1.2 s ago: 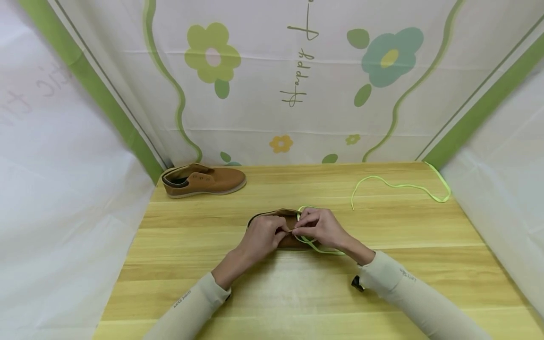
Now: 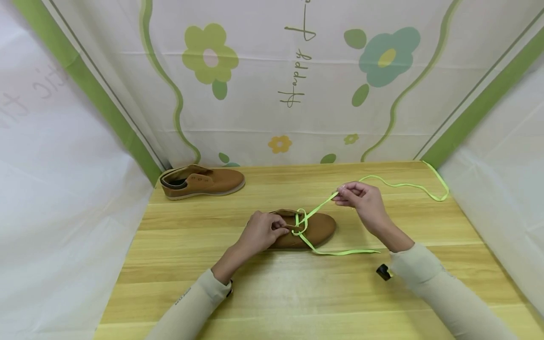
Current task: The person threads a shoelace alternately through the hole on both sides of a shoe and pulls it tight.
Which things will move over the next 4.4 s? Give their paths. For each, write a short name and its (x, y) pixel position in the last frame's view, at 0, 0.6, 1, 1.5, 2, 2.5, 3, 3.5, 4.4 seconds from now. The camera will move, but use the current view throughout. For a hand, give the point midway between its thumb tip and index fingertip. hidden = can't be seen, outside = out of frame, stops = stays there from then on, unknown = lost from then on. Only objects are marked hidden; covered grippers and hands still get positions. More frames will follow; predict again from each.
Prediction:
neon green shoelace: (304, 225) (302, 223) (302, 223) (302, 223) (301, 222) (309, 238) (301, 230) (301, 236) (301, 235)
right hand: (339, 192) (366, 182) (374, 182) (374, 178) (358, 187) (325, 224) (301, 257) (289, 277) (284, 294)

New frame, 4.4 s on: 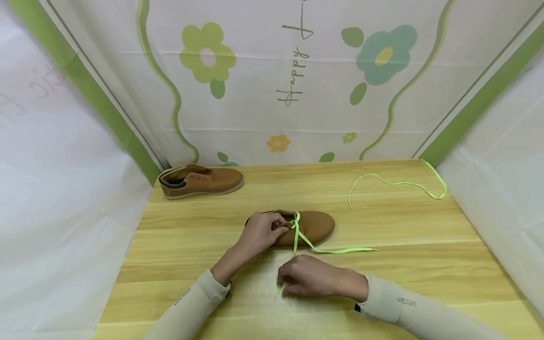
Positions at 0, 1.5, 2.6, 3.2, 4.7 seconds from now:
left hand: (288, 231) (285, 215) stops
right hand: (282, 292) (362, 255) (359, 233) (338, 208) (294, 207)

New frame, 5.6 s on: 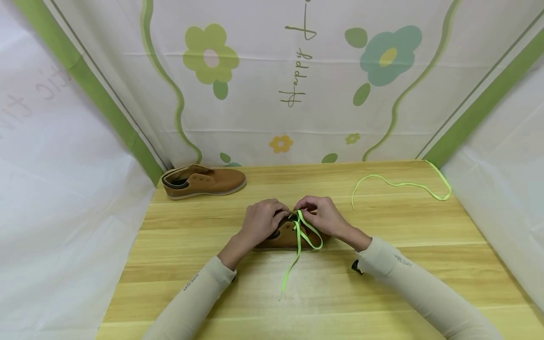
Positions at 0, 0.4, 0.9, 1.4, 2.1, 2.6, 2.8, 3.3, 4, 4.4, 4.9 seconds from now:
neon green shoelace: (300, 234) (299, 235) (298, 236) (299, 234) (299, 227) stops
left hand: (289, 215) (288, 213) (288, 212) (288, 213) (289, 214) (290, 215) (289, 216) (289, 217) (279, 215) (284, 230) (284, 234)
right hand: (298, 213) (294, 215) (290, 217) (299, 210) (331, 188) (350, 173) (353, 169) (349, 170) (339, 180) (329, 191) (317, 204)

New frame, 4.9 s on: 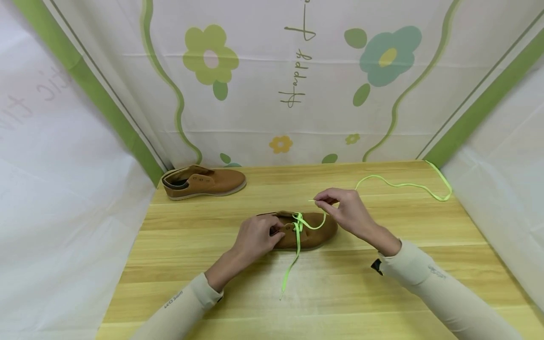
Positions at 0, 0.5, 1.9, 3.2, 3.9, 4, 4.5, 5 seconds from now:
neon green shoelace: (299, 226) (300, 227) (299, 242) (299, 242) (301, 245) (301, 245) (299, 234) (300, 227)
right hand: (316, 205) (307, 211) (295, 225) (288, 230) (289, 234) (288, 234) (296, 224) (324, 213)

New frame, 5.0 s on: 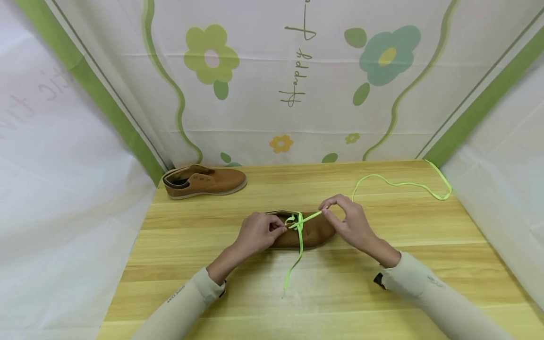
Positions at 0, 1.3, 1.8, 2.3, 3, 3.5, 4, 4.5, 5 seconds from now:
left hand: (286, 233) (286, 233) (285, 231) (285, 230) (286, 230) (284, 220) (284, 212) stops
right hand: (324, 211) (318, 223) (287, 252) (272, 274) (273, 272) (285, 281) (290, 283) (287, 283) (289, 268)

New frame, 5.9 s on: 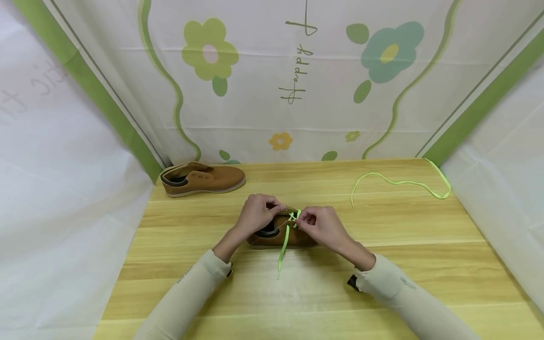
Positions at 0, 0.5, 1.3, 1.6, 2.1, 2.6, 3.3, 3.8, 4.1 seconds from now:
right hand: (297, 226) (294, 222) (292, 217) (292, 214) (286, 213) (282, 213) (314, 189) (346, 182) (349, 187)

